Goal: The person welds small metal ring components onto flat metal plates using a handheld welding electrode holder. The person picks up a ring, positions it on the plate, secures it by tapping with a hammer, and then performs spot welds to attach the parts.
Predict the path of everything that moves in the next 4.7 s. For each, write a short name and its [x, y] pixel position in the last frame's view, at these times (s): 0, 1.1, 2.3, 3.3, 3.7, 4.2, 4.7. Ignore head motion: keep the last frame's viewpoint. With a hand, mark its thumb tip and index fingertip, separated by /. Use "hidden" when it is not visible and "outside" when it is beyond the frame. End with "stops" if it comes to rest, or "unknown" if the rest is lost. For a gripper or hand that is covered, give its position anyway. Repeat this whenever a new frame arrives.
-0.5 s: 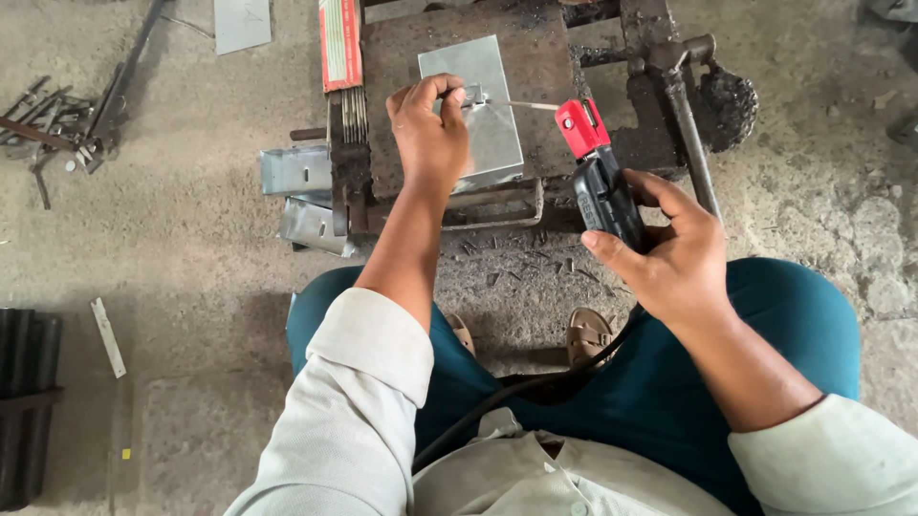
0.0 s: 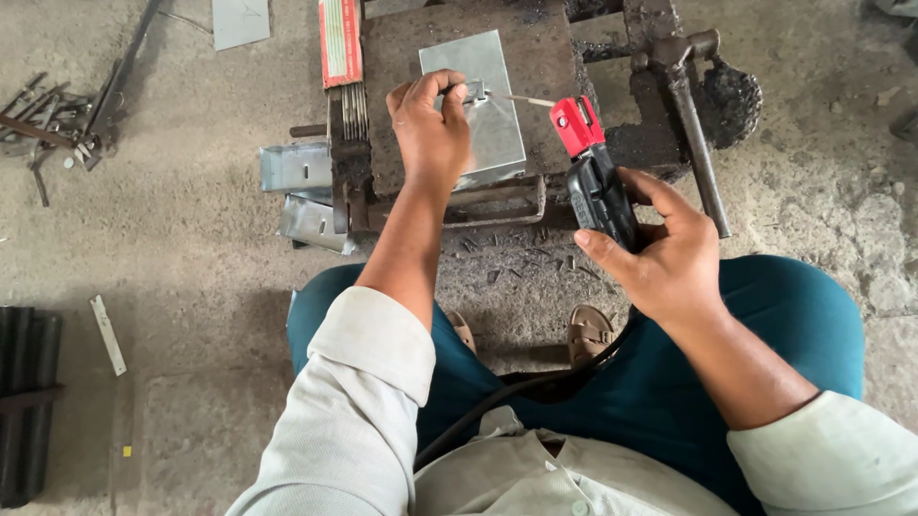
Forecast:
red and black welding electrode holder: [594, 173] [591, 179] [589, 181] [590, 178] [579, 181] stops
right hand: [584, 235]/[619, 175] [580, 243]/[614, 173] [574, 248]/[616, 182] [572, 251]/[618, 175] [563, 253]/[608, 178] stops

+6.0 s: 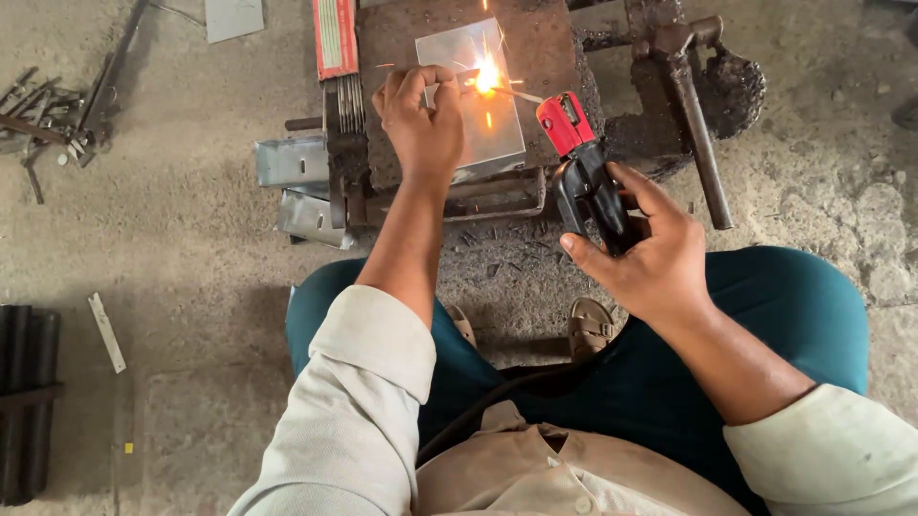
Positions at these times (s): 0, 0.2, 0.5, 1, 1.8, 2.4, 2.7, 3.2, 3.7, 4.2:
red and black welding electrode holder: [584, 169] [583, 172] [584, 171] [674, 133] [672, 134] [657, 143] [614, 175] [608, 174] [610, 181] [611, 182]
rectangular metal plate with folded sides: [473, 96] [473, 96] [473, 96] [473, 96] [450, 104] [489, 111] [489, 120] [488, 112] [487, 118] [488, 111]
left hand: [446, 85]/[449, 82] [444, 85]/[446, 79] [433, 82]/[432, 72] [469, 138]/[397, 126] [396, 177]/[483, 155] [438, 172]/[403, 88] [420, 190]/[392, 95] [421, 185]/[389, 87] stops
right hand: [569, 239]/[617, 167] [571, 243]/[615, 171] [572, 237]/[614, 167] [701, 139]/[661, 146] [686, 149]/[680, 136] [658, 184]/[670, 146] [608, 233]/[640, 175] [604, 236]/[634, 179] stops

